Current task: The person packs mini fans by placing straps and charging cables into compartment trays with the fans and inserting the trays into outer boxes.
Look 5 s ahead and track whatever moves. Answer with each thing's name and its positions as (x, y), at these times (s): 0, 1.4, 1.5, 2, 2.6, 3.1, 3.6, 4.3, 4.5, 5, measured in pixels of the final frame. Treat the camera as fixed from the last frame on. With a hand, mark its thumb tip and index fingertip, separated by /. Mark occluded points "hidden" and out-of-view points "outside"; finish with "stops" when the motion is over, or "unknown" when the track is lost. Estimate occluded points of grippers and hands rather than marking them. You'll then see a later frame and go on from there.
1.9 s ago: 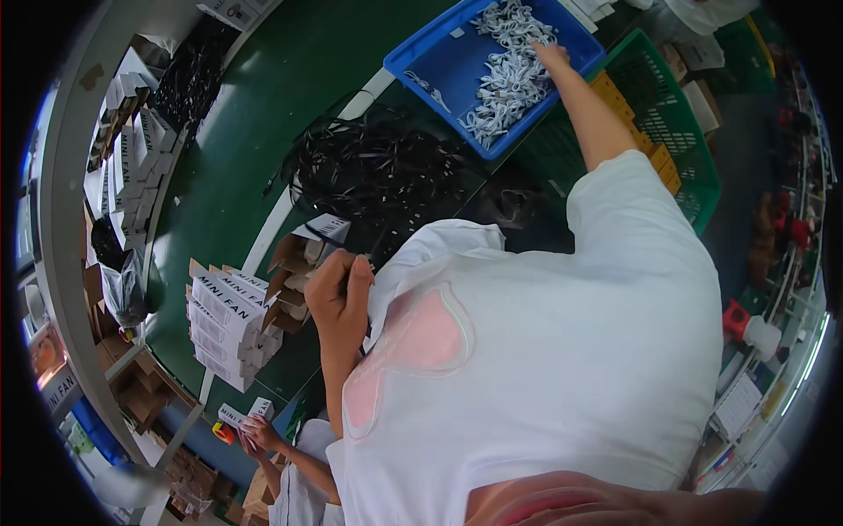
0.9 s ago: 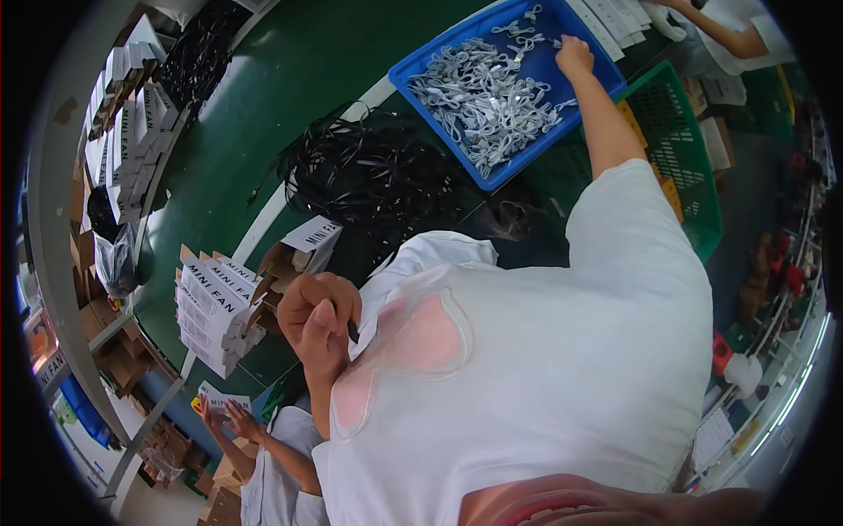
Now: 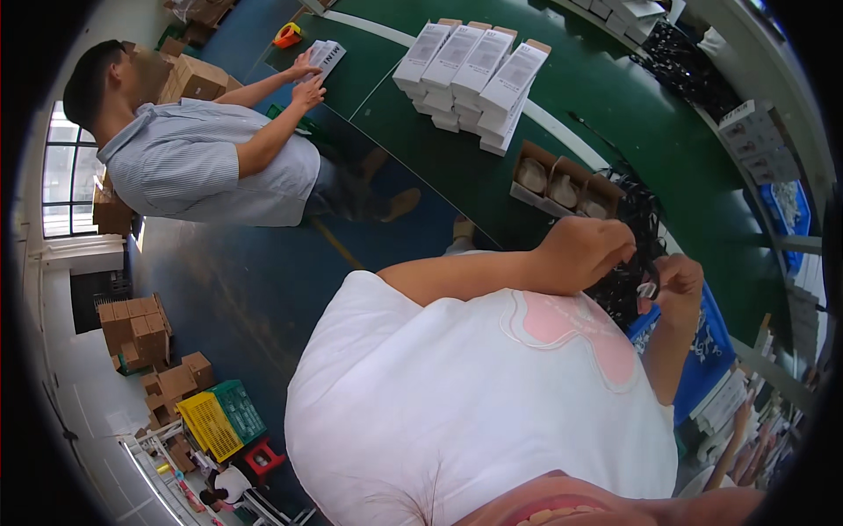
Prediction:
white mini fan box: (529, 175) (529, 175) (529, 175) (529, 175) (522, 175) (501, 186) (496, 187) (477, 171) (422, 150) (357, 147)
black strap: (639, 267) (552, 207) (552, 203) (544, 182) hidden hidden hidden hidden hidden hidden
black strap: hidden hidden hidden hidden hidden hidden hidden hidden (577, 105) (599, 121)
coiled white USB cable: (647, 289) (538, 214) (539, 205) (548, 182) hidden hidden hidden hidden hidden hidden
left hand: (627, 257)/(622, 252) (532, 197)/(528, 213) (509, 167)/(508, 173) (528, 164)/(539, 159) (526, 168)/(540, 168) (498, 176)/(513, 172) (487, 190)/(504, 180) (487, 199)/(480, 167) (409, 151)/(427, 147) (337, 158)/(356, 144)
right hand: (648, 260)/(652, 254) (558, 213)/(557, 202) (557, 202)/(556, 193) (541, 184)/(544, 171) (521, 194)/(526, 186) (515, 214)/(521, 202) (511, 216)/(519, 195) (493, 206)/(494, 190) (587, 153)/(593, 141) (627, 155)/(629, 151)

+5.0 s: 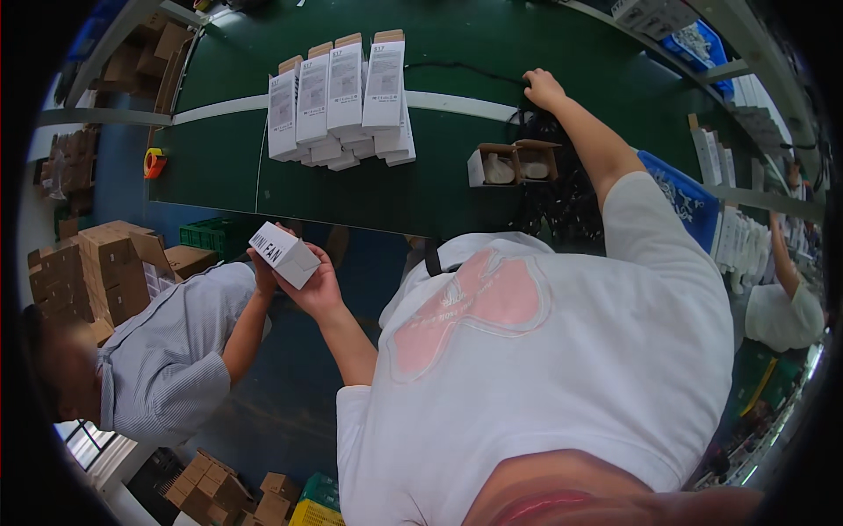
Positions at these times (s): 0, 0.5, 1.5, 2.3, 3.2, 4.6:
white mini fan box: (285, 254) (173, 251) hidden hidden hidden hidden
black strap: (481, 70) (585, 55) (678, 198) (600, 254) (570, 272) hidden
coiled white USB cable: hidden hidden hidden (654, 201) (557, 295) hidden
left hand: (273, 268)/(279, 241) (348, 185)/(364, 142) (647, 194)/(641, 197) (622, 221)/(629, 196) (565, 262)/(550, 254) (484, 158)/(496, 149)
right hand: (525, 86)/(524, 81) (607, 65)/(603, 66) (714, 185)/(706, 182) (659, 209)/(658, 202) (590, 265)/(586, 259) (514, 174)/(505, 168)

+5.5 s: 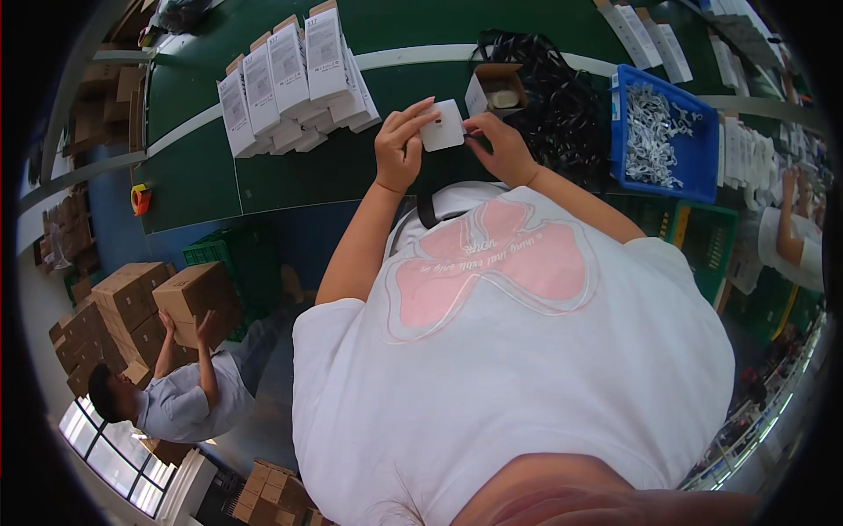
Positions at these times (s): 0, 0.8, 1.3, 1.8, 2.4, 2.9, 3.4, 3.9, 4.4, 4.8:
white mini fan box: (441, 125) (416, 132) (276, 215) (208, 171) stops
black strap: hidden hidden hidden (607, 65) (670, 48) (555, 140) (568, 167) (583, 164) (554, 130) (542, 149)
coiled white USB cable: hidden hidden hidden hidden hidden (631, 123) (631, 115) (563, 128) (538, 129) (535, 162)
left hand: (429, 134)/(437, 112) (440, 143)/(399, 114) (275, 210)/(260, 221) (221, 154)/(192, 161) (659, 143)/(667, 56) (583, 132)/(564, 137) (589, 126)/(591, 110) (568, 156)/(560, 156) (554, 162)/(540, 162) (527, 132)/(529, 153)
right hand: (469, 143)/(466, 125) (455, 163)/(432, 149) (555, 44)/(550, 51) (609, 25)/(603, 42) (745, 49)/(714, 41) (630, 125)/(632, 121) (642, 121)/(630, 102) (586, 137)/(585, 130) (570, 146)/(563, 133) (555, 159)/(558, 153)

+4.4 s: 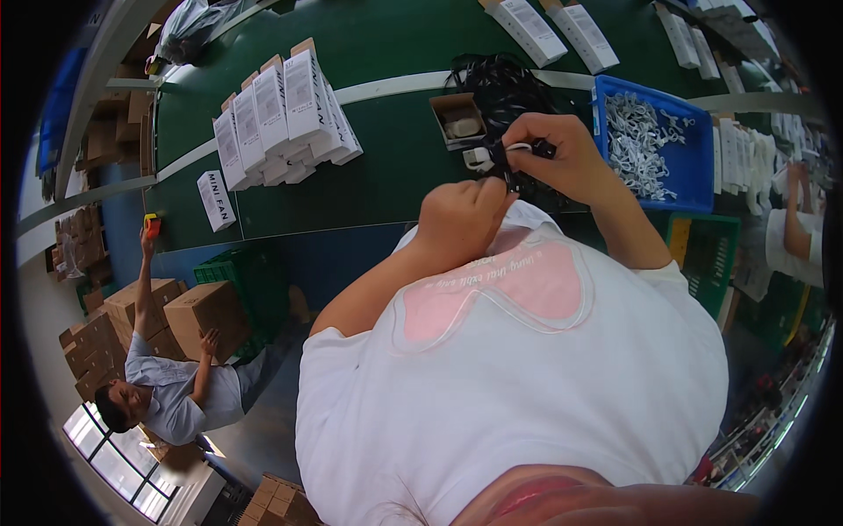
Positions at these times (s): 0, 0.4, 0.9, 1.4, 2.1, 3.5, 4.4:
white mini fan box: (458, 121) (458, 121) (461, 123) (463, 123) (466, 126) (219, 203) (224, 198)
white mini fan box: (585, 36) (585, 36) (585, 36) (585, 36) (585, 36) (585, 36) (465, 17)
black strap: (502, 158) (493, 177) (475, 131) hidden hidden hidden hidden
coiled white USB cable: (485, 158) (486, 191) (467, 140) hidden hidden hidden hidden
left hand: (505, 190)/(489, 191) (476, 162)/(484, 181) (457, 128)/(462, 100) (458, 112)/(475, 101) (450, 134)/(455, 109) (243, 200)/(203, 207) (253, 472)/outside
right hand: (519, 172)/(511, 160) (506, 187)/(506, 181) (483, 128)/(483, 114) (483, 134)/(470, 123) (485, 142)/(483, 122) (408, 126)/(401, 104) (472, 40)/(493, 29)

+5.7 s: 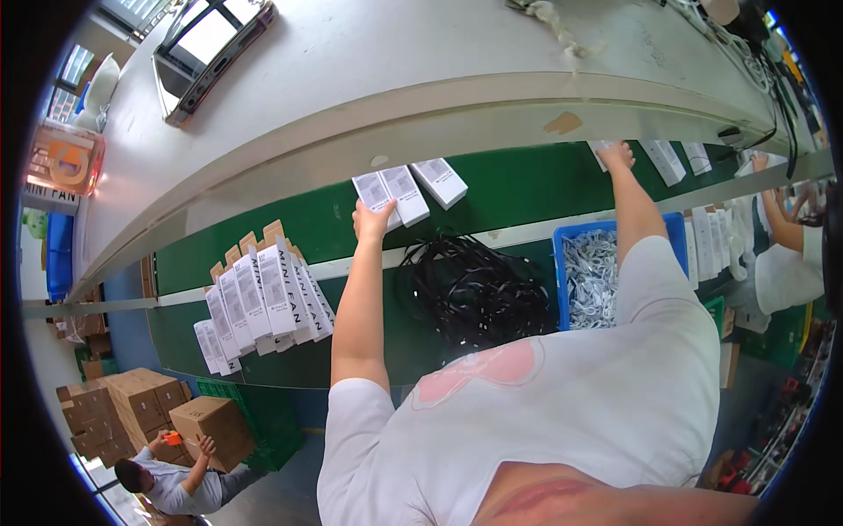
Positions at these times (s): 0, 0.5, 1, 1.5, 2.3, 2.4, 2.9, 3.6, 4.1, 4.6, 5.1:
white mini fan box: (375, 199) (380, 185) (338, 292) (309, 373) (324, 348) (313, 362) stops
white mini fan box: (404, 195) (405, 176) (389, 287) (340, 362) stops
white mini fan box: (439, 181) (428, 161) (440, 274) (370, 353) stops
white mini fan box: (605, 155) (448, 151) (482, 287) (399, 349) (405, 351) stops
black strap: hidden hidden hidden hidden (489, 270) (499, 304) (568, 451) (490, 383) (502, 400) (480, 372) (424, 380)
coiled white USB cable: hidden hidden hidden hidden hidden hidden hidden (638, 252) (635, 264) (483, 379) (431, 388)
left hand: (393, 202)/(367, 200) (405, 195)/(375, 193) (389, 340)/(330, 321) (361, 372)/(320, 366) (349, 362)/(321, 344) (323, 378)/(291, 363) (534, 464)/(550, 394) (521, 367)/(501, 374) (520, 353)/(522, 335) (475, 375)/(473, 371) (412, 395)/(406, 394)
right hand: (598, 143)/(618, 135) (451, 157)/(463, 144) (470, 333)/(466, 299) (430, 333)/(399, 320) (529, 280)/(519, 283) (575, 322)/(554, 316) (606, 483)/(602, 468) (641, 258)/(638, 248) (636, 261)/(633, 256) (508, 368)/(506, 358) (435, 399)/(429, 390)

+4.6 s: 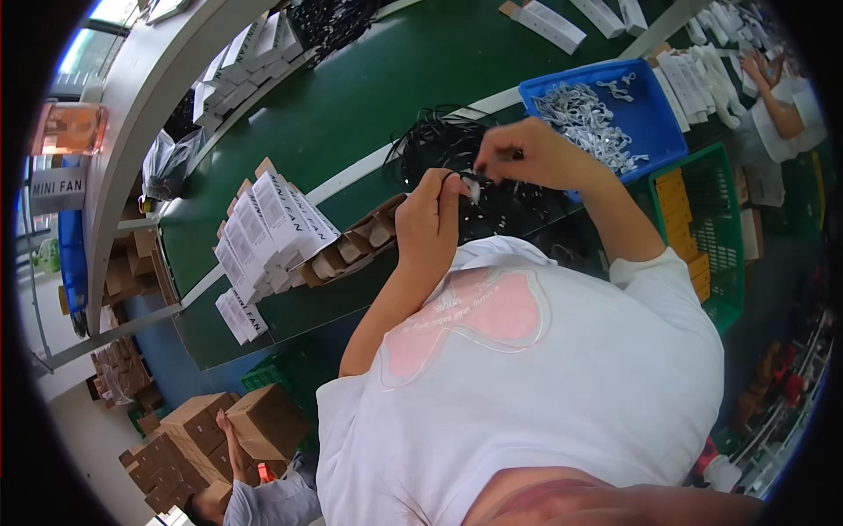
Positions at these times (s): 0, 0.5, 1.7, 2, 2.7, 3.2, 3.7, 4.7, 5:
black strap: (466, 179) (414, 205) (378, 303) (343, 276) hidden hidden hidden hidden hidden
coiled white USB cable: (473, 187) (424, 213) (365, 305) (341, 289) hidden hidden hidden hidden hidden
left hand: (462, 181)/(461, 186) (407, 229)/(403, 236) (351, 266)/(373, 260) (291, 270)/(282, 267) (329, 262)/(331, 250) (335, 263)/(335, 247) (300, 307)/(290, 298) (328, 276)/(326, 264) (340, 228)/(338, 213)
right hand: (492, 165)/(487, 157) (429, 220)/(421, 213) (373, 291)/(366, 292) (352, 270)/(346, 266) (342, 260)/(337, 259) (359, 279)/(356, 270) (399, 151)/(393, 147) (424, 120)/(426, 117) (424, 131)/(424, 128)

